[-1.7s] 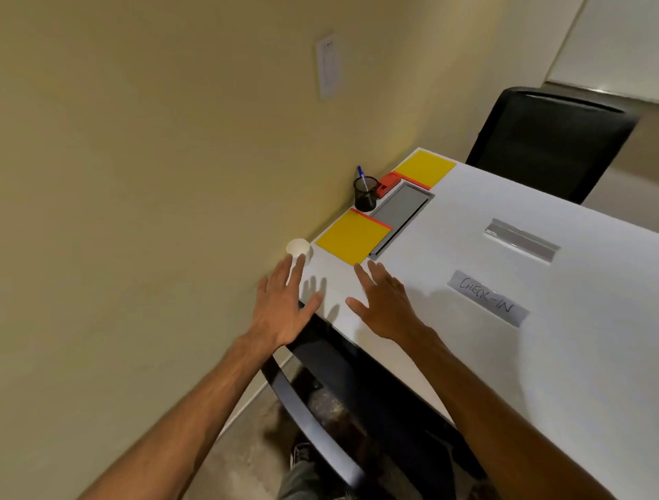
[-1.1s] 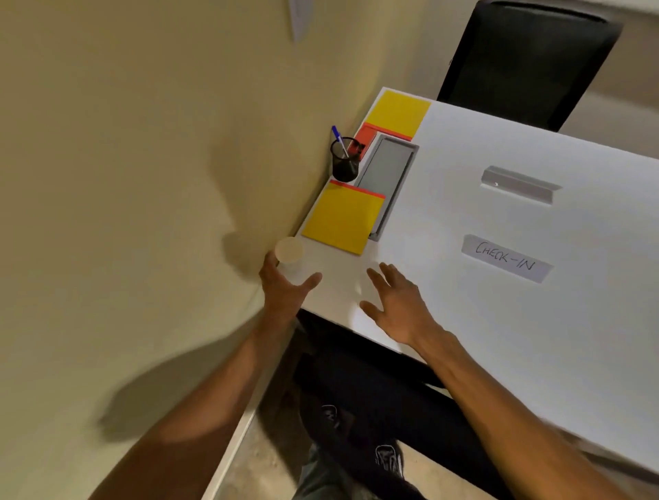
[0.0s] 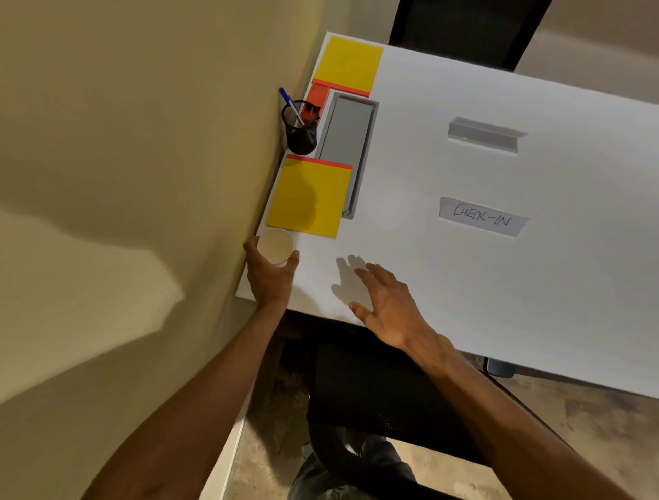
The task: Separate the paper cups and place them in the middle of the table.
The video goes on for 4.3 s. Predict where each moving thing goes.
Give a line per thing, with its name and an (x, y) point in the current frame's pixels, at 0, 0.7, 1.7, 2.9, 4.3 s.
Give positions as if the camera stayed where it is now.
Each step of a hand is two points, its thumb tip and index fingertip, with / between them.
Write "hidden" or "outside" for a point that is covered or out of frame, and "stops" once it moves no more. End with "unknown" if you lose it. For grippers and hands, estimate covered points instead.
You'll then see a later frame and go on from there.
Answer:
white paper cup: (276, 250) (452, 298) outside (654, 263) (562, 223)
white paper cup: (275, 246) (445, 288) outside (611, 285) (596, 252)
left hand: (298, 251)/(261, 239) (469, 313)/(436, 266) outside/(642, 326) (645, 295)/(591, 263) (622, 259)/(575, 241)
right hand: (351, 302)/(357, 265) (428, 314)/(450, 269) outside (633, 282)/(656, 254) (552, 241)/(568, 212)

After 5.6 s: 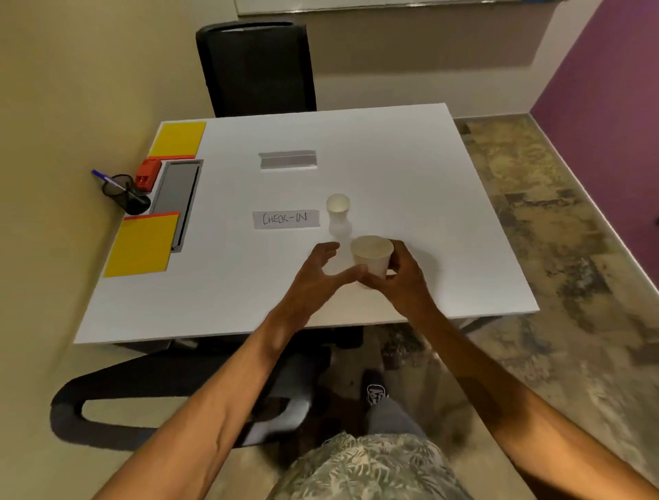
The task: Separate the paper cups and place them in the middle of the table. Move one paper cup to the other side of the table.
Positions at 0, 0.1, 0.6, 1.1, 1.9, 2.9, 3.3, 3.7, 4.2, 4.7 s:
white paper cup: (372, 257) (394, 260) (562, 270) outside outside outside outside outside outside outside
left hand: (366, 265)/(340, 242) (375, 268)/(349, 243) (516, 288)/(498, 242) outside outside outside (642, 34)/(616, 23) (584, 3)/outside outside outside
right hand: (356, 271)/(376, 242) (378, 273)/(400, 244) (542, 276)/(574, 256) outside outside outside outside outside outside outside

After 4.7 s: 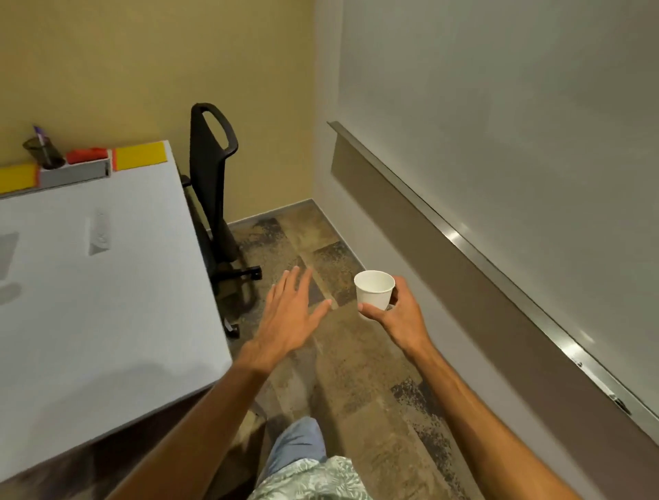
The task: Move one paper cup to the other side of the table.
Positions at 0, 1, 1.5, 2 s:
white paper cup: (374, 291) (190, 191) (109, 213) (81, 248)
left hand: (329, 298)/(308, 265) (171, 210)/(140, 206) (111, 232)/(73, 244) (94, 249)/(50, 264)
right hand: (358, 308)/(378, 282) (187, 204)/(187, 184) (119, 224)/(105, 211) (93, 256)/(79, 244)

